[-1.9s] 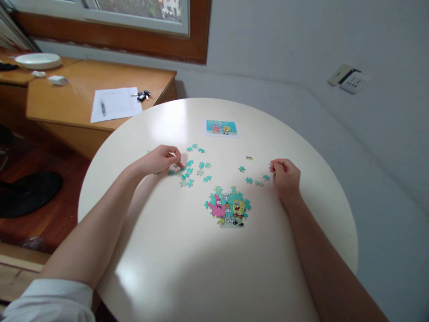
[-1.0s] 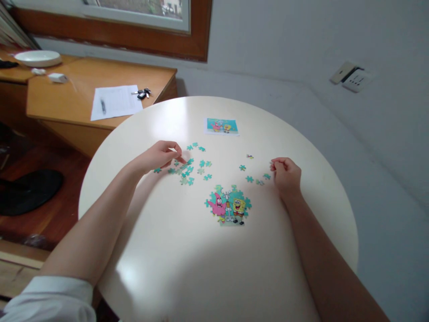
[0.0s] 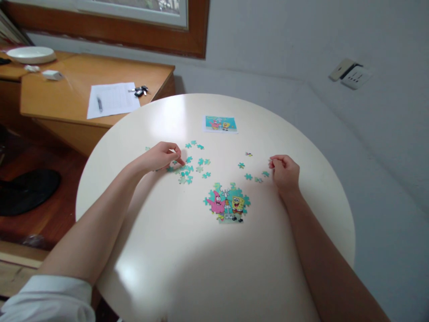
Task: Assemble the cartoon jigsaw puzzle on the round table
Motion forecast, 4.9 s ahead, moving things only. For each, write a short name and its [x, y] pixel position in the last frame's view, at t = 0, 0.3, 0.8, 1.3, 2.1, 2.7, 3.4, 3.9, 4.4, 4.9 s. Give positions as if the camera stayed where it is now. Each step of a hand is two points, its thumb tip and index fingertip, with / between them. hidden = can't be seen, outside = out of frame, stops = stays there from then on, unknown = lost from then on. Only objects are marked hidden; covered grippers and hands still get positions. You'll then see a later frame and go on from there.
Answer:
left hand: [180, 160]/[179, 161] [182, 162]/[181, 163] [180, 160]/[180, 161] [140, 134]/[141, 136] [152, 146]/[152, 141] [166, 155]/[162, 146] [163, 153]/[159, 149] [158, 155]/[155, 151] [159, 160]/[160, 158] [163, 164]/[164, 164]

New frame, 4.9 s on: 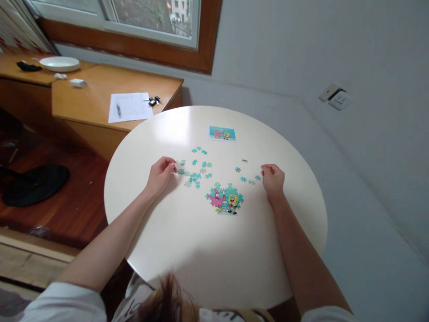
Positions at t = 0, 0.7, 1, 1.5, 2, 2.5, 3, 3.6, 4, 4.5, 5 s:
left hand: [175, 164]/[175, 164] [164, 165]/[167, 165] [167, 167]/[169, 168] [169, 169]/[172, 170] [168, 167]/[171, 168] [164, 165]/[167, 165] [178, 185]/[182, 185] [180, 185]/[184, 185] [177, 183]/[184, 183] [177, 182]/[182, 182] [176, 181]/[181, 181]
right hand: [264, 168]/[261, 167] [263, 168]/[260, 167] [262, 169]/[259, 168] [261, 170]/[258, 169] [260, 170]/[256, 169] [259, 169]/[256, 169] [260, 170]/[256, 170] [217, 175]/[210, 174] [208, 176]/[208, 175] [211, 178]/[207, 177] [211, 178]/[209, 176]

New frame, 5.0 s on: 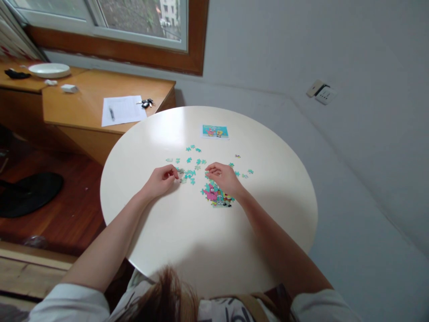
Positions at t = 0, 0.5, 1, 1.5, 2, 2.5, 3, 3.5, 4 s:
turquoise jigsaw piece: [206, 173] [204, 181] [204, 182] [203, 183] stops
pale green patterned jigsaw piece: [184, 181] [184, 181] [184, 181] [184, 181] [184, 181] [182, 181] [197, 185] [203, 187] [201, 183]
left hand: [172, 179]/[177, 179] [171, 179]/[176, 180] [172, 179]/[176, 180] [172, 179]/[176, 179] [172, 180]/[176, 179] [171, 178]/[176, 179] [189, 190]/[199, 188] [192, 192]/[202, 190] [190, 191]/[200, 187]
right hand: [206, 175]/[204, 173] [204, 181]/[204, 182] [205, 182]/[203, 182] [204, 184]/[202, 184] [205, 185]/[202, 184] [211, 176]/[209, 175] [231, 174]/[229, 173] [230, 175]/[228, 174] [235, 172]/[233, 171]

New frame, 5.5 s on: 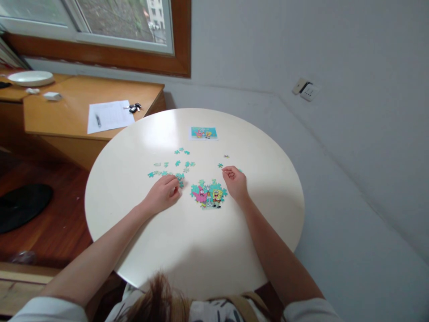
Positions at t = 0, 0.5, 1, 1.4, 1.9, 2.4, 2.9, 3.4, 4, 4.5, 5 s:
left hand: [176, 188]/[176, 193] [178, 187]/[177, 191] [177, 185]/[177, 189] [178, 187]/[185, 188] [179, 192]/[190, 192] [179, 192]/[189, 191] [172, 185]/[179, 185] [173, 184]/[179, 185] [173, 183]/[179, 185] [174, 184]/[179, 185] [164, 176]/[169, 176]
right hand: [224, 173]/[222, 172] [223, 173]/[220, 172] [226, 174]/[221, 172] [233, 178]/[226, 183] [232, 184]/[225, 190] [232, 183]/[225, 189] [231, 183]/[225, 188] [230, 183]/[224, 186] [228, 186]/[225, 187] [215, 187]/[207, 184] [232, 172]/[226, 170]

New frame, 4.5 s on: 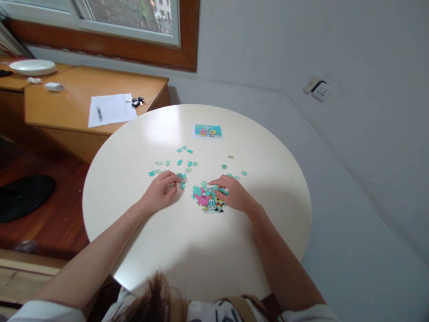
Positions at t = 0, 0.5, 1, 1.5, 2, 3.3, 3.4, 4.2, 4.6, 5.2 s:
left hand: [175, 185]/[180, 186] [165, 176]/[170, 176] [154, 169]/[159, 168] [153, 169]/[158, 167] [157, 171]/[157, 168] [171, 181]/[176, 177] [171, 181]/[176, 177] [171, 177]/[174, 178] [181, 162]/[182, 165] [184, 158]/[190, 159]
right hand: [217, 189]/[209, 186] [236, 174]/[229, 172] [238, 174]/[233, 171] [240, 173]/[233, 171] [247, 173]/[240, 169] [237, 173]/[232, 171] [238, 173]/[233, 171] [235, 174]/[230, 172] stops

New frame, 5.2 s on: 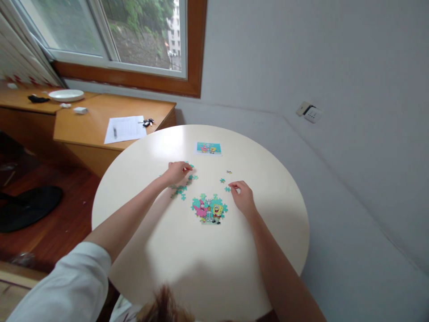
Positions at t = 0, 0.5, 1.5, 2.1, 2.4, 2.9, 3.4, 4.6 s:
light turquoise jigsaw piece: [171, 175] [171, 175] [171, 175] [192, 182] [199, 191] [199, 192] [199, 191] [157, 166]
left hand: [186, 171]/[191, 173] [169, 168]/[172, 169] [168, 177]/[170, 175] [190, 183]/[188, 182] [197, 194]/[196, 194] [196, 193]/[196, 195] [196, 194]/[196, 195] [156, 166]/[154, 169]

